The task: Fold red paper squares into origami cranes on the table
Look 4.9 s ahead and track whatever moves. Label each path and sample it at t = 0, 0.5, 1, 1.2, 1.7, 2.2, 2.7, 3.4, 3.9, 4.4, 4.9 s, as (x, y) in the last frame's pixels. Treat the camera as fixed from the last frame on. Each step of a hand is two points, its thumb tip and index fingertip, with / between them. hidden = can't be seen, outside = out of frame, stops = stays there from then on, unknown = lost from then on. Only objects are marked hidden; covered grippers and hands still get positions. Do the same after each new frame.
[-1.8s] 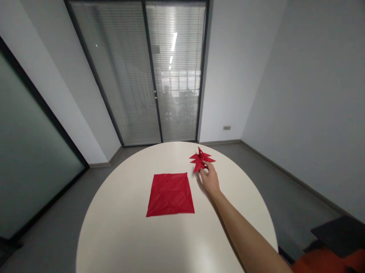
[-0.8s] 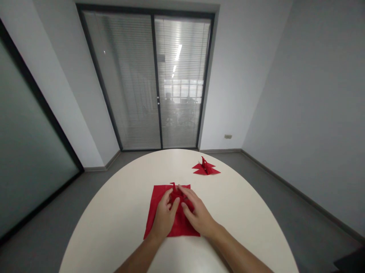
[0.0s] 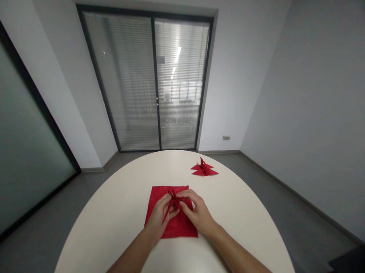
red origami paper crane: (175, 201) (179, 200) (181, 199) (180, 197) (175, 195) (174, 193) (176, 194) (178, 195) stops
left hand: (173, 196)/(173, 195) (176, 196)/(175, 194) (179, 198)/(177, 198) (184, 204)/(180, 197) (175, 195)/(175, 196) (173, 194)/(173, 194) (176, 196)/(174, 192) (183, 208)/(161, 182) (177, 200)/(168, 188) (178, 202)/(176, 199) (175, 199)/(164, 186)
right hand: (182, 203)/(177, 198) (184, 196)/(181, 196) (181, 201)/(180, 191) (184, 195)/(185, 190) (182, 199)/(178, 193) (179, 202)/(177, 196) (178, 203)/(179, 195) (185, 195)/(183, 194) (183, 197)/(183, 192) (184, 195)/(185, 193) (183, 199)/(184, 192)

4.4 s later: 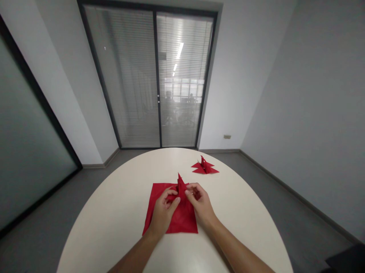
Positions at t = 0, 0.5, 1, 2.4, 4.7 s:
left hand: (180, 198)/(177, 195) (177, 195)/(166, 182) (179, 195)/(178, 192) (177, 195)/(178, 196) unknown
right hand: (186, 192)/(187, 190) (184, 195)/(186, 188) (184, 195)/(185, 194) (184, 203)/(181, 201) (187, 200)/(185, 196)

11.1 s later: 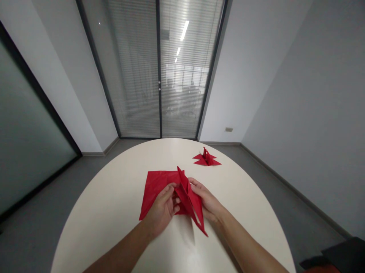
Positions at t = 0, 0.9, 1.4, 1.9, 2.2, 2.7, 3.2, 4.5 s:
red origami paper crane: (189, 199) (185, 201) (182, 203) (184, 199) (179, 194) stops
right hand: (190, 187)/(185, 181) (187, 185)/(181, 185) (184, 192)/(183, 187) (191, 184)/(190, 179) (187, 192)/(188, 179) (191, 189)/(191, 182) (189, 192)/(191, 184) (200, 186)/(199, 179)

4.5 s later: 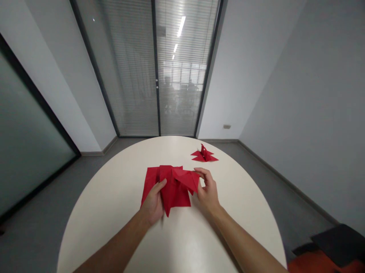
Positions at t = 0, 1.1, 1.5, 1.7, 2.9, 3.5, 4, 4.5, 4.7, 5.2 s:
red origami paper crane: (176, 184) (171, 178) (171, 175) (167, 173) (154, 184) (145, 175) stops
red origami paper crane: (205, 158) (205, 158) (205, 158) (205, 158) (199, 160) (176, 191) (173, 180) (173, 182) (174, 183) (175, 189)
creased red paper square: (153, 181) (153, 181) (153, 181) (153, 181) (158, 189) (133, 201) stops
left hand: (168, 180)/(172, 176) (161, 174)/(162, 175) (158, 173)/(159, 177) (149, 173)/(152, 170) (158, 192)/(163, 182) (176, 183)/(177, 182) (169, 177)/(163, 175) (173, 179)/(168, 176) (176, 180)/(173, 176) (175, 182)/(173, 185)
right hand: (196, 177)/(195, 171) (188, 183)/(186, 169) (191, 174)/(188, 170) (190, 176)/(188, 170) (202, 158)/(199, 154) (178, 183)/(178, 172) (180, 183)/(176, 179) (177, 188)/(171, 181) (177, 187)/(171, 177) (176, 182)/(175, 181)

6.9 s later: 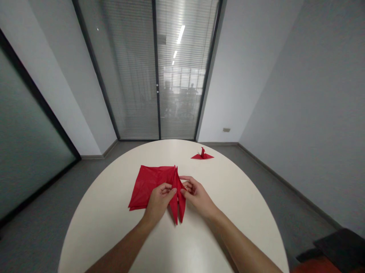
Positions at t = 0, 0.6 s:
right hand: (180, 190)/(179, 178) (184, 182)/(184, 184)

